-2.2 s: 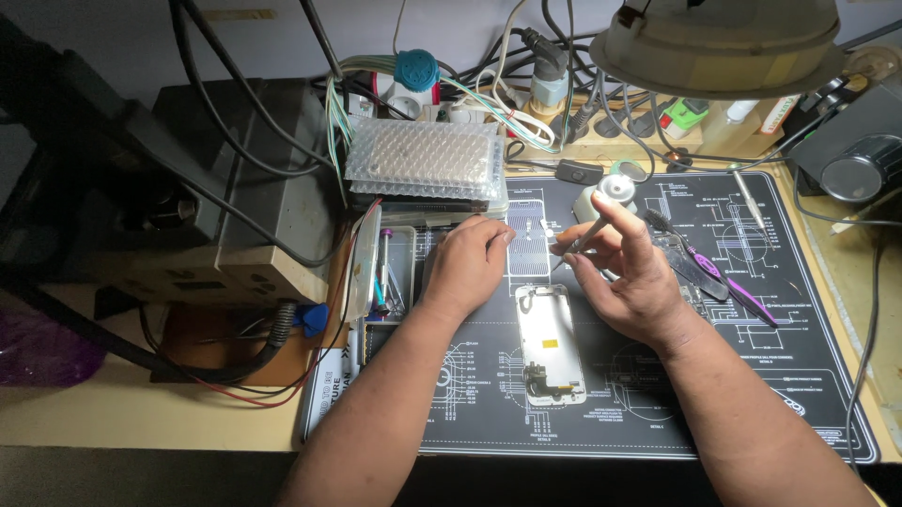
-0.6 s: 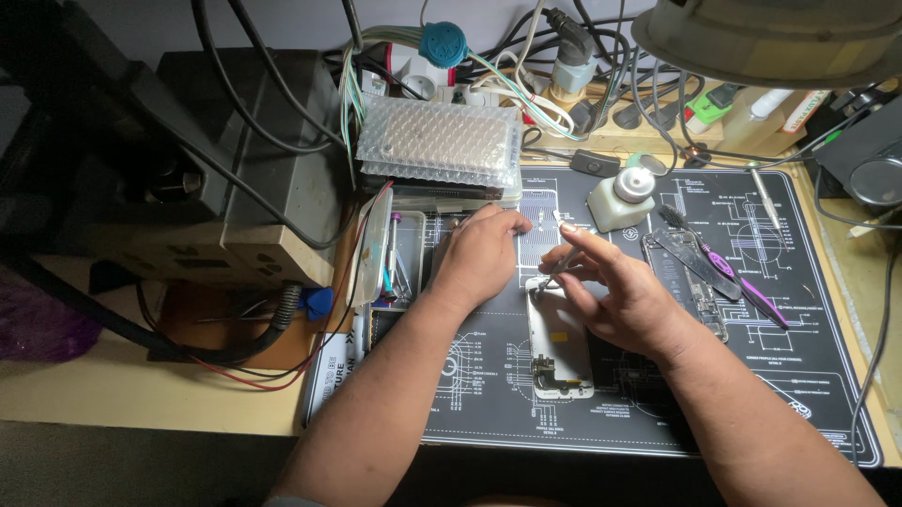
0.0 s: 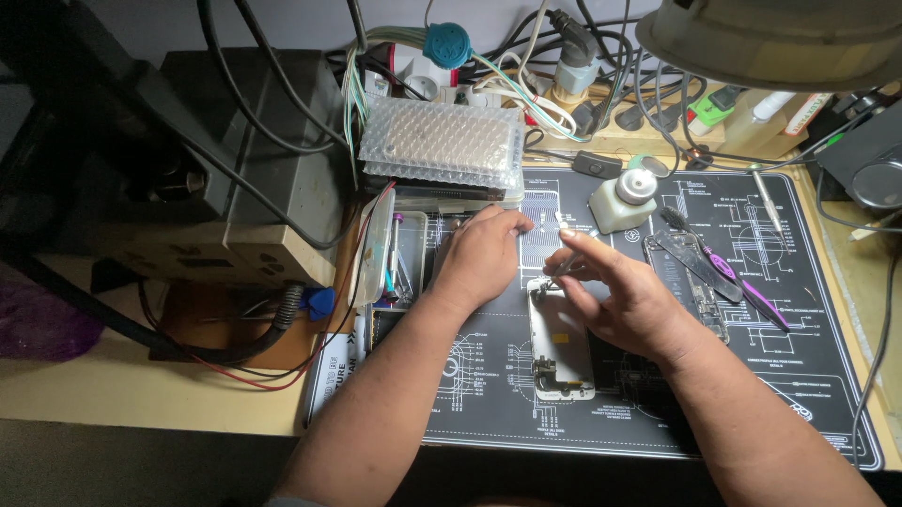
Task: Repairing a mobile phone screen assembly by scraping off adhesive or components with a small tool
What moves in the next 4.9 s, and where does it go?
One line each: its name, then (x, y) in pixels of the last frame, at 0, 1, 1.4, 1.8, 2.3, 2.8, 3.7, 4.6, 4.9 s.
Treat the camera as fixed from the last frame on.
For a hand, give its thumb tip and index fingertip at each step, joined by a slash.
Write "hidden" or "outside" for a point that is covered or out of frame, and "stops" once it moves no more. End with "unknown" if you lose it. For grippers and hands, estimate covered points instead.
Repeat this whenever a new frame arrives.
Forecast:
silver precision screwdriver: (561, 268) (564, 269) (565, 266) (563, 267) (563, 267) (563, 265) (582, 233) (604, 226) (617, 225)
left hand: (509, 230)/(530, 229) (532, 245)/(529, 240) (528, 261)/(542, 257) (534, 300)/(546, 266) (522, 259)/(544, 267) (517, 256)/(542, 270) (542, 263)/(546, 259) (529, 233)/(536, 229) (545, 254)/(557, 248)
right hand: (565, 278)/(564, 226) (569, 273)/(557, 246) (567, 273)/(557, 232) (567, 277)/(560, 238) (564, 278)/(559, 233) (563, 282)/(559, 226) (571, 254)/(605, 192) (592, 251)/(629, 179) (603, 248)/(643, 173)

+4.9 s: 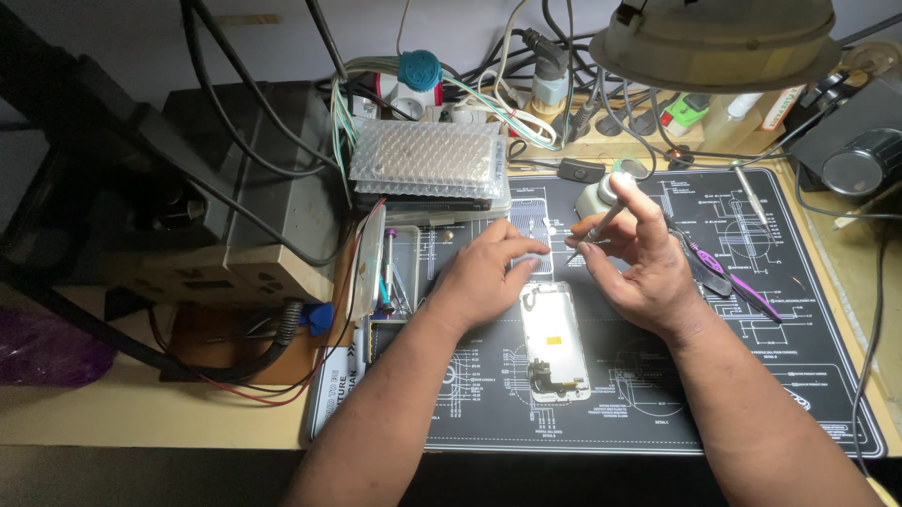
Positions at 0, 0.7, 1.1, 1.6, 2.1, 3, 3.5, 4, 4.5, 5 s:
small black earpiece speaker: hidden hidden hidden hidden (548, 279) (539, 286) (541, 288) (542, 291) (541, 292) (547, 253)
left hand: (532, 262)/(543, 256) (550, 296)/(556, 287) (553, 292)/(557, 287) (535, 282)/(543, 275) (524, 276)/(531, 275) (526, 300)/(534, 274) (533, 293)/(547, 279) (526, 294)/(534, 284) stops
right hand: (586, 252)/(616, 179) (586, 257)/(609, 183) (587, 260)/(601, 186) (593, 266)/(592, 193) (566, 289)/(553, 274) (569, 293)/(568, 289) (556, 288)/(547, 282) (562, 300)/(559, 290) (560, 293)/(571, 299) (566, 258)/(575, 256)

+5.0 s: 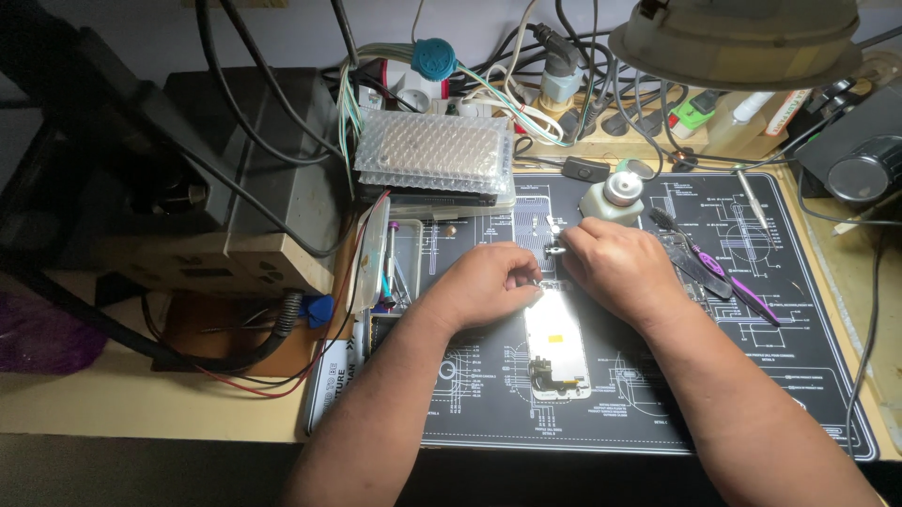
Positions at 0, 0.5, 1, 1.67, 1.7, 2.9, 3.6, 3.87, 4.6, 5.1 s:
silver precision screwdriver: hidden hidden (601, 237) (634, 257) (633, 259) hidden hidden hidden hidden hidden
thin dark metal scraping tool: hidden hidden hidden hidden hidden (647, 283) (641, 241) (634, 246) stops
right hand: (572, 256)/(582, 253) (576, 253)/(570, 239) (597, 242)/(585, 240) (629, 277)/(642, 255) (629, 278)/(644, 257) (630, 241)/(613, 234) (610, 243)/(596, 247) (607, 253)/(597, 258) (594, 258)/(590, 263) (591, 259)/(587, 262)

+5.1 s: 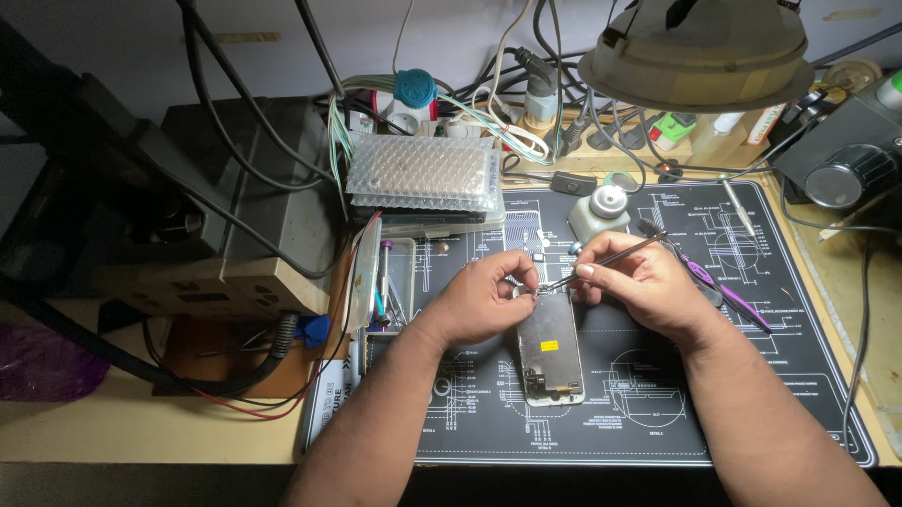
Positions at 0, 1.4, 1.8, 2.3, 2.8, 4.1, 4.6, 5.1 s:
left hand: (527, 301)/(534, 290) (529, 300)/(534, 286) (529, 300)/(534, 285) (530, 297)/(534, 274) (531, 295)/(538, 270) (533, 293)/(541, 280) stops
right hand: (575, 271)/(572, 273) (577, 255)/(574, 262) (577, 253)/(574, 263) (576, 255)/(573, 264) (575, 252)/(574, 261) (578, 261)/(577, 267) (581, 260)/(580, 269) (588, 264)/(586, 265)

